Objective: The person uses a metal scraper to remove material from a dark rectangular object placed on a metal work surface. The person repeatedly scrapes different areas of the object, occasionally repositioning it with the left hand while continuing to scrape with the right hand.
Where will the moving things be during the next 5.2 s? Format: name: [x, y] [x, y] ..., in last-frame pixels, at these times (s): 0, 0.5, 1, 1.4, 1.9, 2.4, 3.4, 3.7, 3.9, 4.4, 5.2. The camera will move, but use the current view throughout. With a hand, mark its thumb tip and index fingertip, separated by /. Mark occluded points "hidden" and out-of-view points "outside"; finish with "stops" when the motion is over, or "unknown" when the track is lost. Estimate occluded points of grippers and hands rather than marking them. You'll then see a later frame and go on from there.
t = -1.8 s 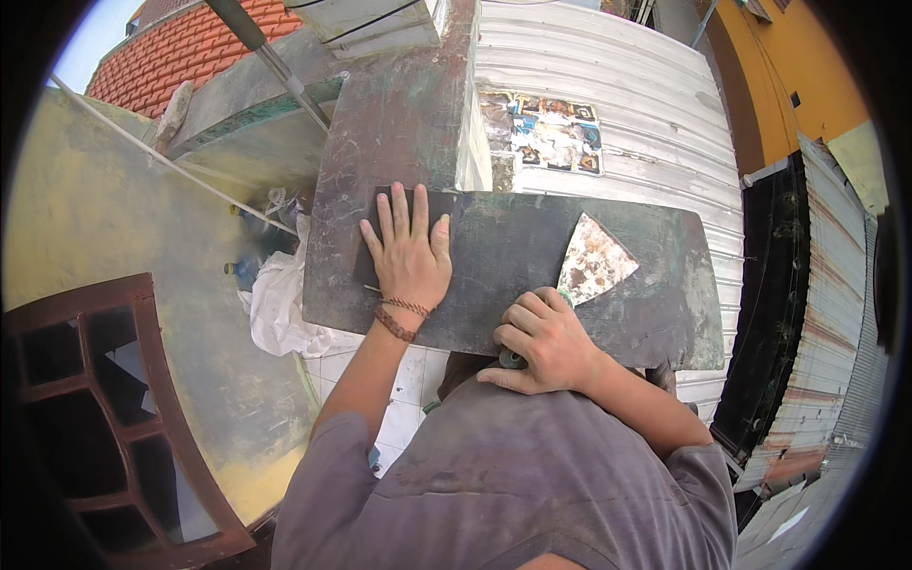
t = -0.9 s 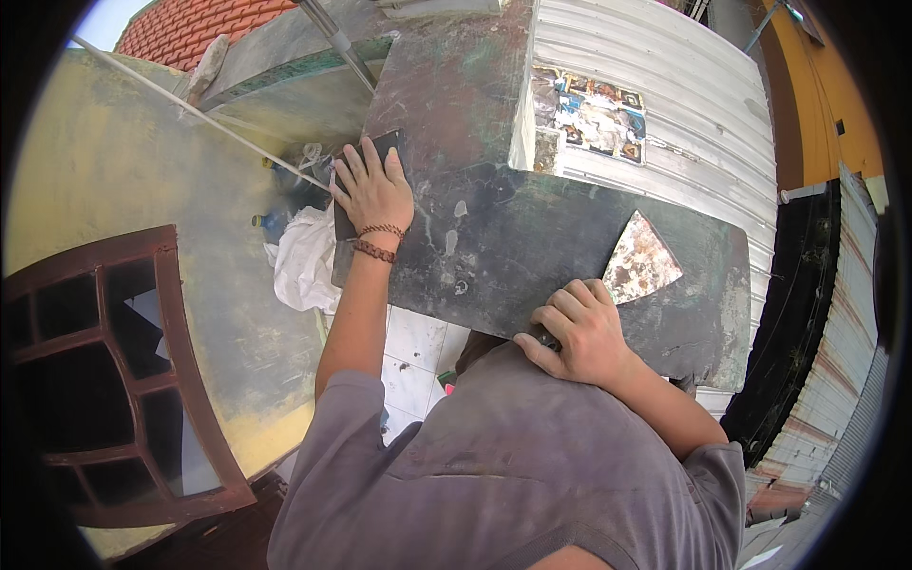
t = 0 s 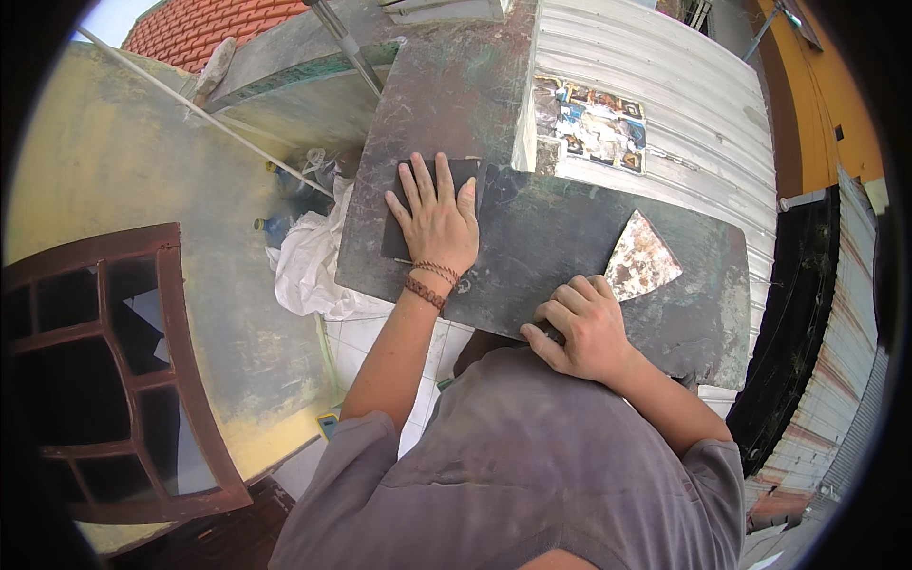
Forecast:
dark rectangular sandpaper sheet: [435, 212] [423, 256] [359, 216] [375, 175] [471, 177] [462, 188] [434, 140] [441, 114] [432, 122] [421, 129] [440, 141]
rusty metal scraper with green handle: [634, 269] [634, 267] [624, 272] [623, 268] [634, 267] [466, 248] stops
left hand: [473, 200]/[438, 169] [446, 225]/[412, 194] [406, 201]/[373, 178] [420, 156]/[390, 136] [509, 168]/[482, 130] [412, 186]/[403, 160] [402, 256]/[383, 189] [402, 251]/[396, 194] [400, 249]/[401, 197] [407, 251]/[400, 190] [388, 228]/[395, 195]
right hand: [529, 331]/[550, 324] [534, 321]/[551, 317] [535, 322]/[551, 319] [535, 323]/[550, 319] [535, 324]/[552, 316] [435, 206]/[455, 154] [410, 141]/[427, 93] [422, 87]/[447, 53] [411, 110]/[420, 77] [405, 118]/[405, 90] [423, 137]/[432, 99]

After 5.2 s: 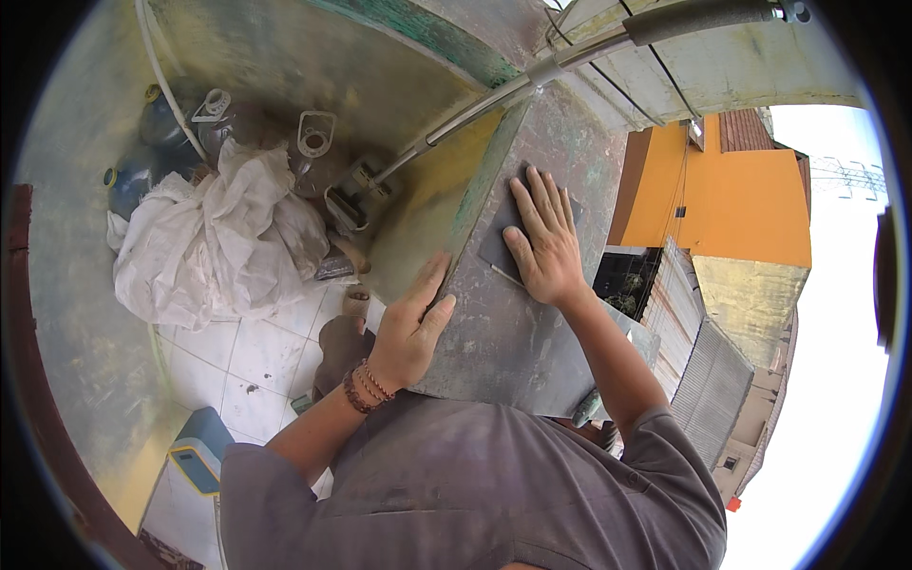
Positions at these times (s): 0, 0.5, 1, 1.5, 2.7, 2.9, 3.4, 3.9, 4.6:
dark rectangular sandpaper sheet: [530, 228] [507, 270] [519, 280] [547, 236] [529, 177] [506, 263] [506, 258] stops
rusty metal scraper with green handle: [596, 395] [596, 395] [596, 395] [596, 395] [596, 395] [596, 395] [622, 367] [607, 171] [599, 124]
left hand: [461, 316]/[437, 257] [445, 324]/[416, 278] [436, 316]/[415, 274] [414, 309]/[400, 274] [438, 316]/[428, 268] [526, 287]/[538, 236] [541, 298]/[553, 245] [547, 290]/[555, 241] [545, 291]/[554, 243]
right hand: [516, 214]/[528, 168] [499, 236]/[516, 188] [502, 256]/[525, 208] [548, 209]/[570, 180] [520, 160]/[546, 134] [558, 277]/[579, 240] [596, 385]/[614, 374] [563, 195]/[568, 184] [556, 152]/[552, 145]

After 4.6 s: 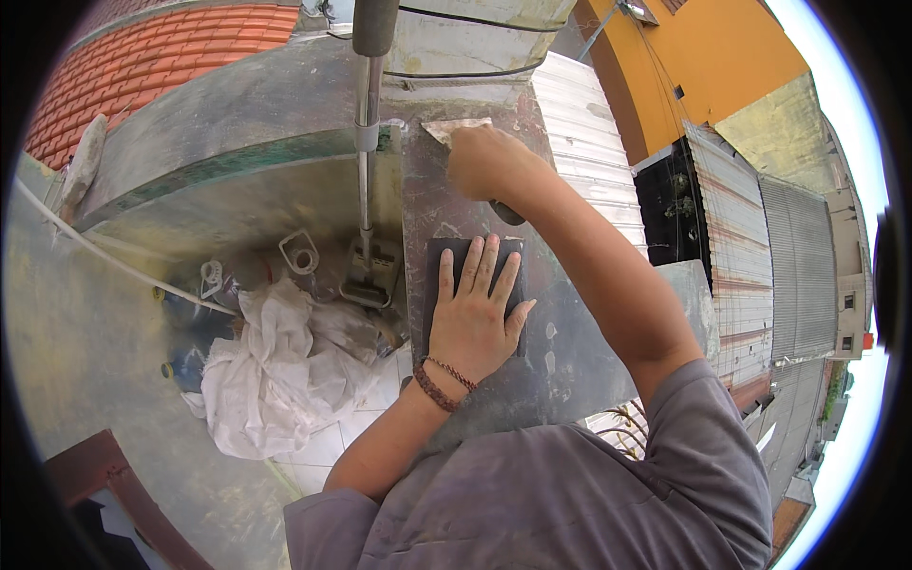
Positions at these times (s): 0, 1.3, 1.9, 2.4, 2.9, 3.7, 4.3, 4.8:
dark rectangular sandpaper sheet: [476, 295] [482, 294] [437, 141] [452, 168] [445, 178] [486, 210] [441, 166] [480, 217]
rusty metal scraper with green handle: [459, 134] [439, 111] [590, 281] stops
left hand: [529, 307]/[514, 257] [531, 303]/[510, 257] [475, 154]/[441, 114] [483, 180]/[446, 125] [488, 173]/[433, 126] [514, 197]/[468, 141] [484, 165]/[428, 121] [515, 209]/[464, 158]
right hand: [464, 171]/[463, 162] [466, 148]/[468, 150] [587, 313]/[598, 273] [579, 322]/[602, 275] [585, 317]/[601, 277] [587, 310]/[601, 273] stops

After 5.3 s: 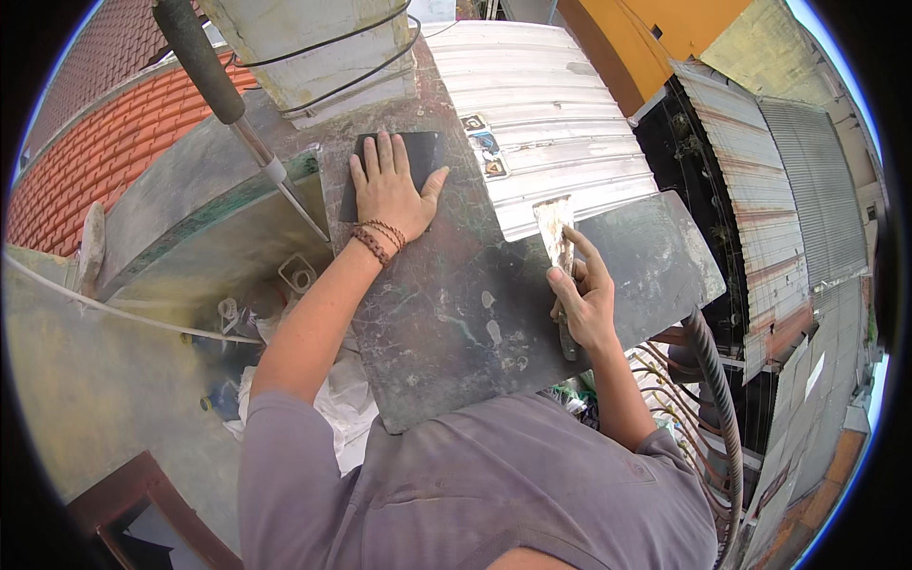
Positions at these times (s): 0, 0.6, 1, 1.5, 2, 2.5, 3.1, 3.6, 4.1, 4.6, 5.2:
dark rectangular sandpaper sheet: [392, 177] [404, 167] [423, 187] [481, 336] [442, 311] [502, 342] [501, 346] [497, 344] [501, 345] [501, 347] [494, 344]
rusty metal scraper with green handle: [559, 245] [585, 297] [606, 294] [624, 282] [639, 323] [559, 375] [542, 384] [531, 397] [536, 388] [523, 405] [551, 368]
left hand: [473, 207]/[428, 156] [467, 193]/[431, 140] [484, 228]/[459, 166] [500, 356]/[501, 284] [485, 349]/[470, 281] [490, 352]/[494, 293] [490, 358]/[496, 306] stops
right hand: [554, 263]/[569, 228] [585, 315]/[610, 268] [605, 301]/[615, 267] [616, 292]/[629, 259] [631, 340]/[644, 300] [557, 397]/[573, 347] [532, 402]/[555, 361] [530, 396]/[553, 356] [530, 395]/[554, 360] [523, 409]/[541, 370] [531, 391]/[554, 360]

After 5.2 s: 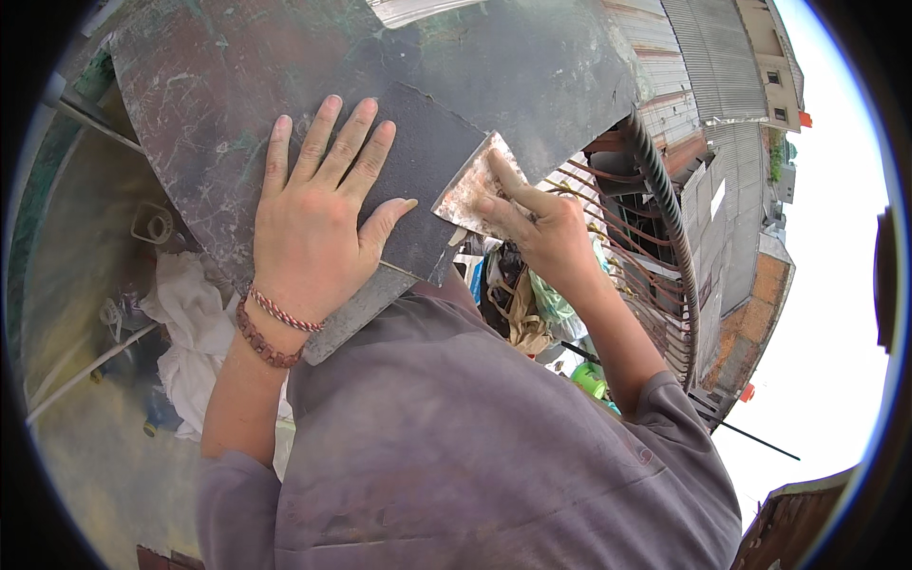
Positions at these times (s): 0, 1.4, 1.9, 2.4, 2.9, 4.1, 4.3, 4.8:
rusty metal scraper with green handle: [486, 194] [471, 246] [464, 252] [462, 254] [465, 248] [527, 245] [525, 248] [498, 214]
left hand: [396, 204]/[391, 125] [402, 193]/[388, 120] [400, 193]/[388, 117] [394, 196]/[385, 120] [395, 192]/[384, 119] [417, 227]/[385, 180] [421, 219]/[396, 167] [421, 185]/[407, 130]
right hand: [472, 231]/[483, 183] [474, 245]/[482, 200] [464, 251]/[469, 205] [462, 254]/[467, 202] [459, 248]/[466, 195] [552, 238]/[512, 220] [537, 232]/[517, 237] [486, 208]/[516, 231]

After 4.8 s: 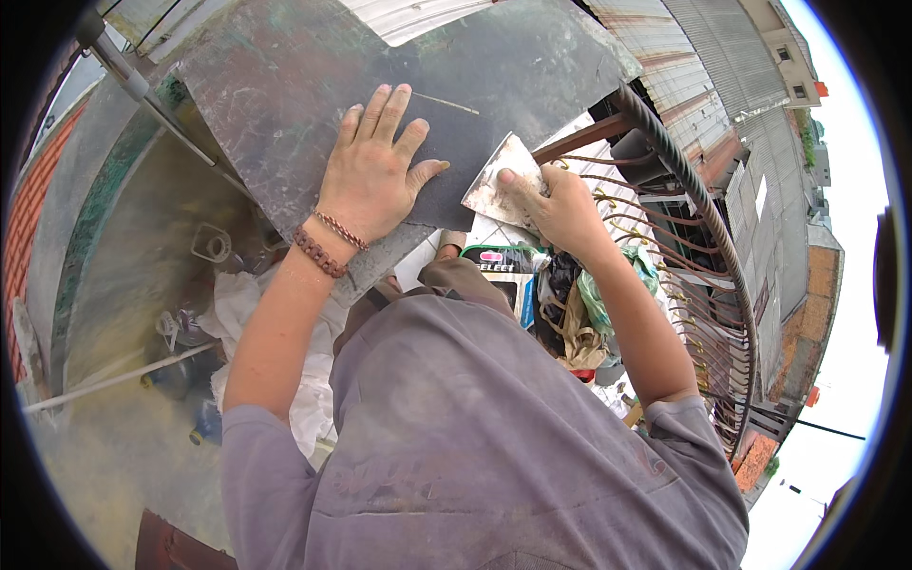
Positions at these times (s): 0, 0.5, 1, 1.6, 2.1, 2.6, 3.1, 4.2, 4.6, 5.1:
rusty metal scraper with green handle: [512, 187] [503, 189] [497, 210] [495, 204] [501, 194] [509, 180] [501, 187] [490, 220] stops
left hand: [438, 163]/[421, 121] [440, 163]/[444, 112] [446, 167]/[449, 119] [438, 175]/[452, 128] stops
right hand: [497, 178]/[534, 205] [481, 184]/[532, 208] [475, 193]/[530, 224] [472, 194]/[524, 223] [473, 192]/[528, 228] [481, 181]/[526, 221] [472, 193]/[521, 227] [465, 192]/[526, 225] [467, 196]/[526, 225] [459, 218]/[524, 245]

